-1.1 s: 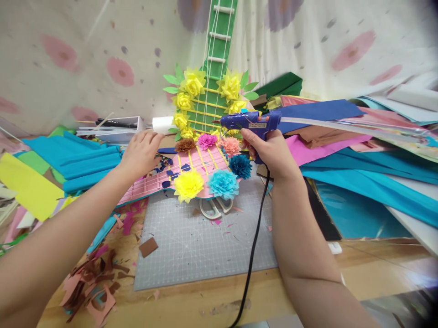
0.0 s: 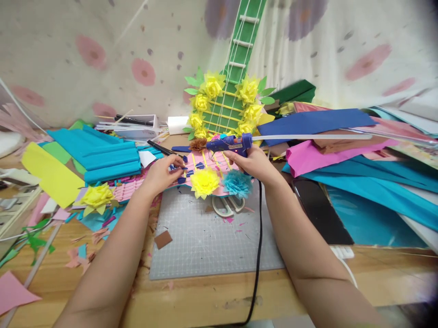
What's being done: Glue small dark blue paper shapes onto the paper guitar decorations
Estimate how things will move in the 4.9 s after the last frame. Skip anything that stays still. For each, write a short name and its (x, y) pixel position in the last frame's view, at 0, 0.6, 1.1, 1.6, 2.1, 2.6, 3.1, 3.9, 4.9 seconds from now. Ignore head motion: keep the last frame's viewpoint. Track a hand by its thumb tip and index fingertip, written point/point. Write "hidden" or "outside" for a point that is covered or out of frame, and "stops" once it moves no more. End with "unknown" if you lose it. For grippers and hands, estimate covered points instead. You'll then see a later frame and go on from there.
blue hot glue gun: (231, 145) (230, 145) (231, 144) (242, 138) (240, 138) (237, 140) (250, 134) (240, 135) (241, 135)
small dark blue paper shape: hidden hidden hidden hidden (183, 166) (181, 163) (184, 163) (191, 164) (216, 158)
left hand: (182, 170)/(183, 166) (183, 168)/(175, 158) (184, 164)/(176, 154) (186, 168)/(177, 156) (189, 170)/(179, 157) (184, 164)/(172, 154) (187, 165)/(178, 152) (195, 173)/(189, 144) (217, 158)/(212, 156)
right hand: (223, 152)/(233, 162) (221, 153)/(230, 162) (222, 152)/(233, 161) (233, 144)/(241, 157) (231, 146)/(239, 157) (229, 148)/(236, 158) (240, 140)/(247, 152) (226, 146)/(232, 151) (217, 153)/(227, 144)

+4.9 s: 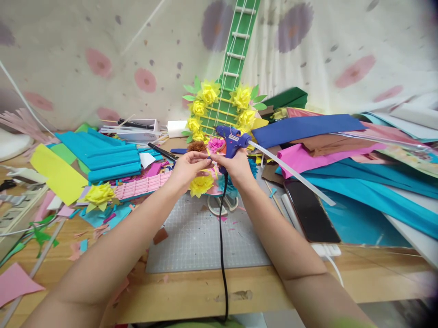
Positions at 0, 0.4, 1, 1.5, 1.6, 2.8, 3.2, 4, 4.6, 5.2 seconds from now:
blue hot glue gun: (233, 138) (244, 134) (223, 153) (224, 153) (224, 153) (223, 154) (238, 144) (245, 139) stops
small dark blue paper shape: (210, 159) (194, 156) (195, 164) (195, 164) (195, 164) (196, 165) (175, 157) (181, 160) stops
left hand: (211, 160)/(207, 158) (199, 157)/(189, 151) (196, 165)/(185, 156) (194, 164)/(184, 156) (194, 164)/(184, 156) (198, 165)/(185, 155) (176, 160)/(167, 151) (180, 167)/(178, 157) (181, 166)/(180, 156) (184, 163)/(181, 160)
right hand: (210, 154)/(220, 147) (230, 142)/(235, 148) (216, 160)/(226, 165) (217, 161)/(224, 164) (217, 161)/(224, 164) (217, 162)/(222, 164) (229, 151)/(240, 160) (236, 145)/(246, 156) (237, 144)/(249, 155) (237, 144)/(251, 154)

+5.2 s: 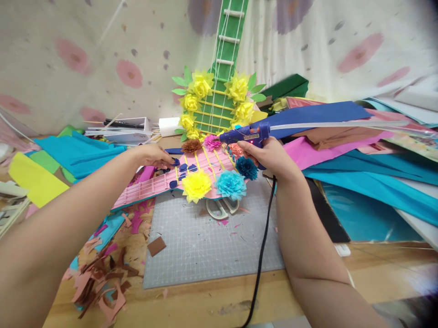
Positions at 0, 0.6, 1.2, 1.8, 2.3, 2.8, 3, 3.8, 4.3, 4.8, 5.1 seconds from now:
blue hot glue gun: (247, 135) (246, 135) (247, 134) (244, 135) (235, 141) (230, 143) (236, 140) (247, 135) (235, 141) stops
left hand: (178, 165)/(176, 162) (175, 144)/(174, 151) (178, 141)/(180, 149) (162, 144)/(158, 144) (173, 179)/(166, 175) (179, 180)/(167, 172) (175, 173)/(159, 166) (189, 164)/(183, 161) (188, 163)/(188, 163) (185, 172)/(187, 162) (183, 172)/(186, 161)
right hand: (235, 142)/(251, 153) (235, 142)/(248, 153) (235, 141)/(244, 149) (234, 142)/(245, 153) (226, 149)/(239, 160) (221, 152)/(235, 162) (227, 147)/(241, 159) (237, 144)/(250, 155) (226, 149)/(235, 157) stops

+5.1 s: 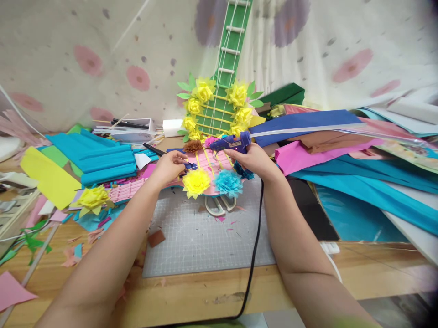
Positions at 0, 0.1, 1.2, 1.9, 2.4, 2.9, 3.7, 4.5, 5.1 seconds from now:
blue hot glue gun: (231, 143) (232, 143) (231, 143) (232, 143) (232, 142) (231, 143) (221, 150) (221, 150) (231, 142)
small dark blue paper shape: (188, 165) (187, 164) (192, 162) (192, 162) (195, 163) (192, 162) (194, 164) (194, 164) (189, 154)
left hand: (184, 170)/(187, 160) (185, 165)/(186, 159) (192, 161)/(191, 160) (192, 160)/(192, 161) (194, 159)/(195, 161) (189, 161)/(191, 157) (193, 160)/(190, 159) (195, 161)/(190, 161) (190, 154)/(187, 153)
right hand: (224, 150)/(234, 160) (223, 150)/(235, 160) (224, 150)/(233, 158) (223, 150)/(232, 158) (224, 149)/(233, 158) (223, 149)/(232, 158) (215, 158)/(220, 162) (214, 159)/(217, 160) (223, 150)/(232, 157)

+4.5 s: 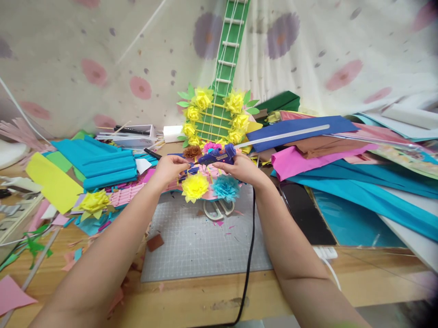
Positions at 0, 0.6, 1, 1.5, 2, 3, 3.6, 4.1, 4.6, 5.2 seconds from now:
blue hot glue gun: (218, 156) (228, 148) (244, 141) (247, 139) (248, 140) (249, 139) (250, 139) (249, 139) (252, 138) (240, 143)
small dark blue paper shape: (193, 169) (188, 159) (181, 157) (183, 161) (179, 164) (181, 165) (178, 164) hidden hidden hidden
left hand: (194, 166)/(189, 166) (189, 160)/(186, 158) (178, 158)/(180, 157) (181, 159)/(184, 162) (183, 161)/(185, 165) (175, 167)/(184, 171) (173, 166)/(186, 165) (175, 168)/(186, 168) (181, 163)/(188, 160) (182, 169)/(188, 166)
right hand: (212, 164)/(215, 165) (221, 156)/(229, 162) (235, 147)/(245, 156) (237, 145)/(248, 155) (238, 145)/(249, 156) (238, 144)/(244, 151) (239, 144)/(242, 149) (239, 144)/(243, 151) (241, 143)/(246, 152) (230, 148)/(240, 159)

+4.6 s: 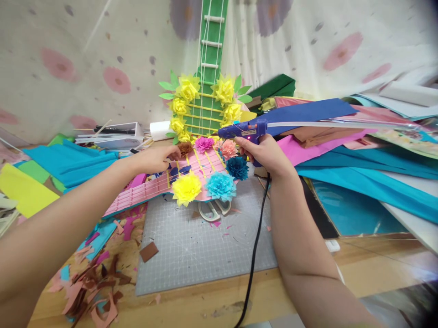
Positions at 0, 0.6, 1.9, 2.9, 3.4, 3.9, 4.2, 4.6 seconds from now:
blue hot glue gun: (244, 130) (232, 138) (218, 144) (216, 143) stops
small dark blue paper shape: hidden (176, 171) (174, 170) (184, 169) (185, 169) (185, 165) (199, 168) (202, 166)
left hand: (170, 163)/(179, 159) (171, 170)/(178, 166) (178, 171)/(178, 159) (181, 169)/(175, 159) (183, 171)/(176, 156) (186, 168)/(176, 150) (202, 172)/(188, 142) (203, 168)/(193, 153)
right hand: (232, 138)/(239, 146) (221, 144)/(233, 154) (209, 154)/(221, 162) (207, 152)/(211, 153) (207, 151)/(210, 152) (206, 153)/(212, 150) (199, 167)/(203, 149) (201, 163)/(208, 149)

